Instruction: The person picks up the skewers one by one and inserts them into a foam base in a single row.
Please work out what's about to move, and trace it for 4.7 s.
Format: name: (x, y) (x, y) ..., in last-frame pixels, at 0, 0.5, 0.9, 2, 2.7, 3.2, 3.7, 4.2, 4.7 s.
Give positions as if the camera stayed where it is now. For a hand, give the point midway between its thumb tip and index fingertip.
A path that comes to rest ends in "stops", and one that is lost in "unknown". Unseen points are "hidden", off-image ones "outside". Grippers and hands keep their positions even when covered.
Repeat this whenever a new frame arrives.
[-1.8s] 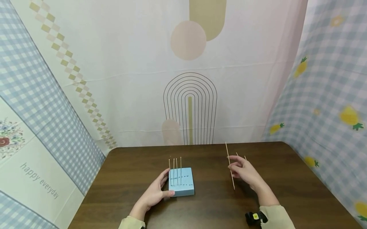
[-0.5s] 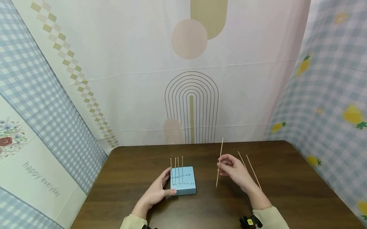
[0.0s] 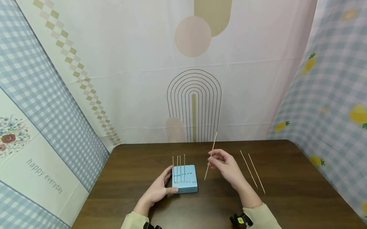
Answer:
wooden skewer: (211, 156) (201, 157) (199, 159) (191, 164) (190, 166) (189, 166) stops
right hand: (210, 157) (199, 161) (197, 163) (191, 167) (189, 170) (188, 174) (187, 175) stops

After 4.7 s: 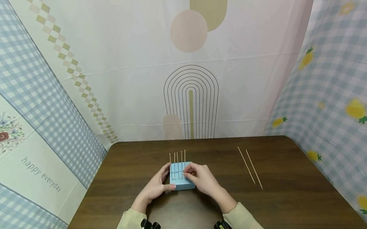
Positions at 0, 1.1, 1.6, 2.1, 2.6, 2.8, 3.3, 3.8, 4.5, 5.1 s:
right hand: (185, 174) (185, 175) (184, 174) (185, 174) (184, 174) (184, 174) (184, 174) (184, 174) (194, 171) (231, 162)

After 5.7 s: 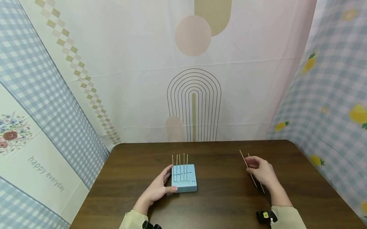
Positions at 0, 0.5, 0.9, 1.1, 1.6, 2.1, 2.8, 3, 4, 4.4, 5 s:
wooden skewer: (248, 169) (248, 169) (248, 168) (246, 169) (245, 170) (244, 170) (242, 167) (241, 166) (239, 156) (236, 153) (227, 153)
right hand: (247, 164) (247, 166) (247, 168) (246, 170) (246, 169) (245, 169) (243, 169) (243, 168) (238, 163) (232, 161) (224, 162)

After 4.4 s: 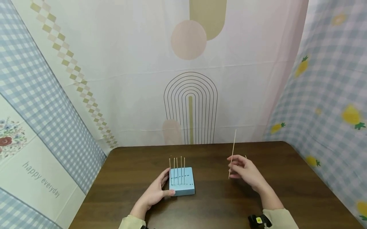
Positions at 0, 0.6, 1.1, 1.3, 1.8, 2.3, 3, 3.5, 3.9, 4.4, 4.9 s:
wooden skewer: (232, 155) (224, 155) (219, 156) (215, 156) (197, 158) (192, 163) (189, 169) stops
right hand: (230, 163) (221, 164) (216, 165) (211, 167) (193, 171) (189, 174) (188, 180) stops

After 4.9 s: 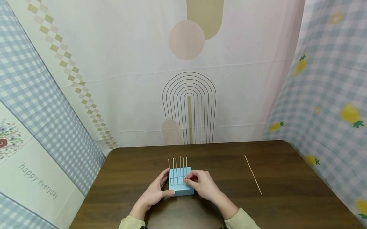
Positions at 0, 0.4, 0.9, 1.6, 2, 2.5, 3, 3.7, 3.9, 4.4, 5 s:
right hand: (186, 181) (186, 181) (185, 180) (186, 180) (187, 180) (188, 180) (189, 180) (229, 168) (239, 166) (257, 169) (255, 172)

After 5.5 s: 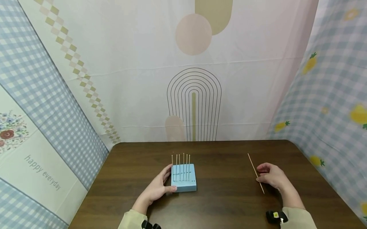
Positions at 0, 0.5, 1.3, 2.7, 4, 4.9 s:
wooden skewer: (256, 174) (256, 174) (258, 173) (247, 159) (203, 159) (197, 164)
right hand: (258, 174) (258, 175) (259, 170) (245, 164) (199, 168) (195, 173)

